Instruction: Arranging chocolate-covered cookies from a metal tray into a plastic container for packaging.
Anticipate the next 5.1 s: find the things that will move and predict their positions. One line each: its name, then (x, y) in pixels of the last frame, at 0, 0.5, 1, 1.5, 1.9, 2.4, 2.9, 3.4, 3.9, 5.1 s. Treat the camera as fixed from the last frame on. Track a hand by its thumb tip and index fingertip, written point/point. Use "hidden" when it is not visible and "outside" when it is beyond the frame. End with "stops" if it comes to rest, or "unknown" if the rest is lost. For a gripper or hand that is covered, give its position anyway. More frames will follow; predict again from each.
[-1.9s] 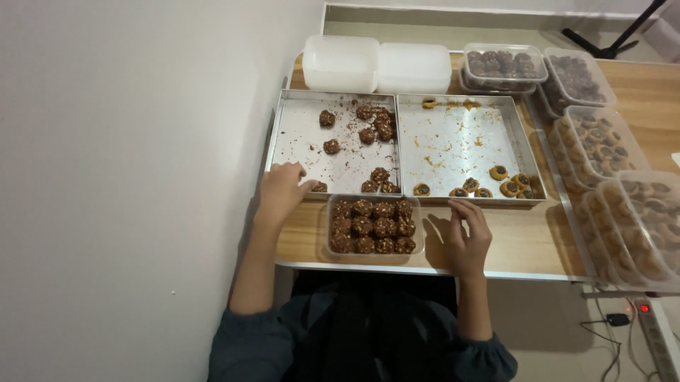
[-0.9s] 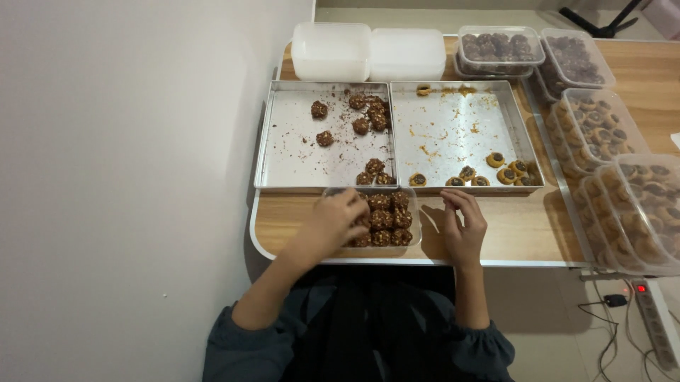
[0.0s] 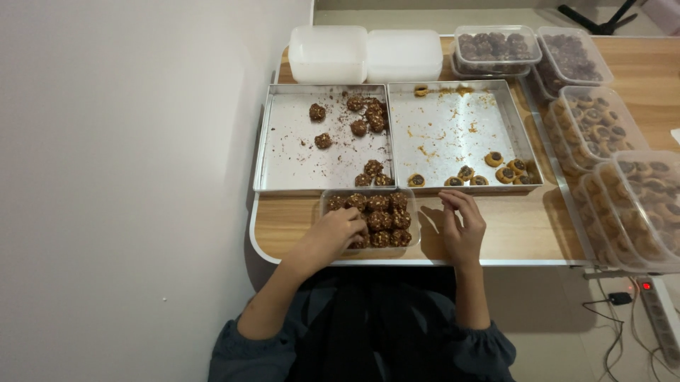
chocolate-covered cookie: (362, 180) (362, 180) (365, 179) (373, 197) hidden hidden hidden hidden hidden hidden
chocolate-covered cookie: (373, 168) (373, 168) (373, 168) (373, 168) (373, 168) (373, 168) (373, 168) (373, 168) (390, 178) (399, 215)
left hand: (360, 240)/(363, 230) (352, 181)/(351, 174) (366, 185)/(356, 181) (379, 220)/(371, 206) (385, 242)/(382, 219) (380, 235)/(378, 226) (364, 194)/(363, 192) (362, 176)/(375, 154) (385, 192)/(394, 172) (398, 220)/(405, 213)
right hand: (449, 202)/(439, 195) (449, 202)/(439, 194) (448, 201)/(438, 193) (448, 200)/(438, 194) (449, 201)/(439, 194) (448, 200)/(440, 194) (449, 202)/(441, 195) (449, 201)/(440, 195) (449, 201)/(441, 195) (434, 218)/(429, 209)

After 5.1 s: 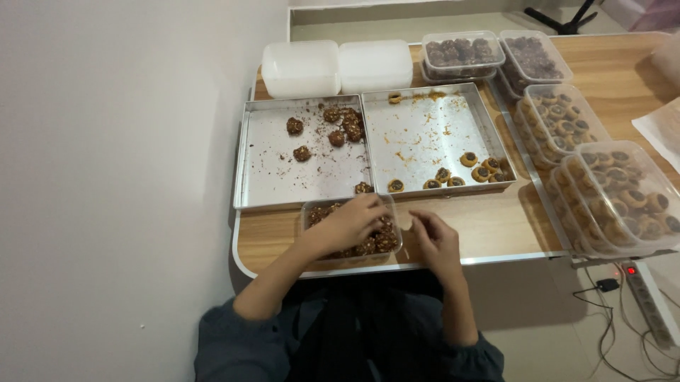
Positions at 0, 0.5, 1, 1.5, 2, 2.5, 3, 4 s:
clear plastic container of chocolate cookies: (353, 230) (351, 229) (421, 229) (486, 220) (487, 212) stops
left hand: (380, 227)/(387, 220) (300, 241)/(301, 229) (376, 242)/(375, 235) (438, 226)/(436, 216) (436, 231)/(441, 216) (341, 103)/(353, 94) (353, 85)/(357, 86) (359, 57)/(365, 54)
right hand: (415, 222)/(409, 213) (403, 235)/(400, 225) (478, 236)/(477, 229) (546, 228)/(547, 226) (549, 224)/(550, 223) (439, 120)/(430, 121) (402, 79)/(398, 76) (410, 61)/(402, 60)

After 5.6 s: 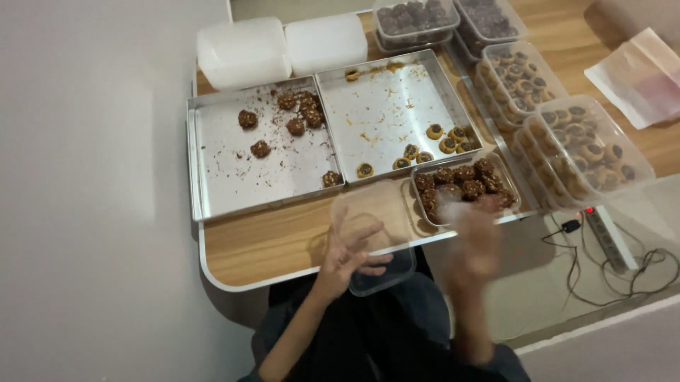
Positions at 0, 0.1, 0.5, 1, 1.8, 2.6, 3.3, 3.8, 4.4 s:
clear plastic lid: (375, 238) (378, 240) (350, 238) (319, 229) (300, 233) (319, 233) (277, 235) (290, 241) (317, 231)
white tissue: (454, 212) (402, 209) (353, 209) (337, 245) (349, 232) (331, 233) (324, 257) (354, 267) (341, 251)
left hand: (367, 253)/(337, 207) (370, 258)/(341, 211) (347, 261)/(325, 221) (325, 256)/(314, 232) (306, 252)/(254, 241) (322, 263)/(316, 239) (288, 259)/(234, 244) (289, 254)/(246, 236) (311, 257)/(294, 232)
right hand: (486, 223)/(494, 202) (418, 229)/(416, 194) (348, 230)/(348, 200) (344, 264)/(331, 249) (352, 260)/(342, 242) (327, 256)/(321, 244) (322, 290)/(311, 266) (350, 269)/(353, 251) (344, 270)/(322, 255)

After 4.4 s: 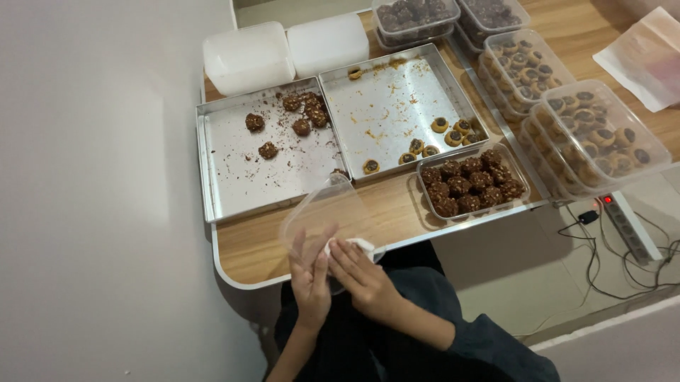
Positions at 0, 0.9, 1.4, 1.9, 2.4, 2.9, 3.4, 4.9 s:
clear plastic container of chocolate cookies: (472, 184) (472, 184) (472, 184) (472, 184) (472, 184) (472, 184) (472, 184) (435, 201)
clear plastic lid: (326, 230) (307, 236) (289, 238) (331, 240) (306, 233) (423, 216) (510, 192) (457, 216)
white tissue: (351, 249) (343, 221) (329, 271) (345, 203) (350, 260) (616, 208) (636, 150) hidden
left hand: (322, 257)/(304, 233) (306, 260)/(283, 236) (295, 266)/(259, 251) (326, 269)/(310, 245) (310, 261)/(276, 243) (401, 219)/(396, 210) (486, 192)/(471, 178) (399, 209)/(391, 184)
right hand: (355, 268)/(333, 254) (354, 247)/(340, 229) (333, 297)/(318, 286) (331, 243)/(334, 239) (355, 298)/(335, 274) (632, 226)/(643, 228) (643, 153)/(655, 154) (503, 173)/(490, 191)

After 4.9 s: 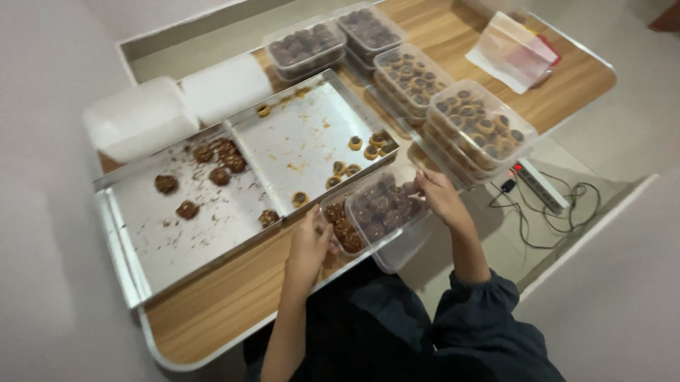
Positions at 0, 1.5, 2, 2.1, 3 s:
clear plastic container of chocolate cookies: (367, 212) (273, 265) (276, 263) (275, 264) (281, 263)
clear plastic lid: (391, 220) (272, 261) (275, 259) (274, 260) (280, 260)
left hand: (334, 229)/(322, 207) (225, 286)/(223, 269) (221, 286)/(220, 268) (222, 289)/(214, 265) (289, 309)/(239, 247)
right hand: (418, 171)/(413, 189) (300, 217)/(300, 204) (308, 219)/(310, 207) (304, 222)/(303, 203) (326, 285)/(280, 220)

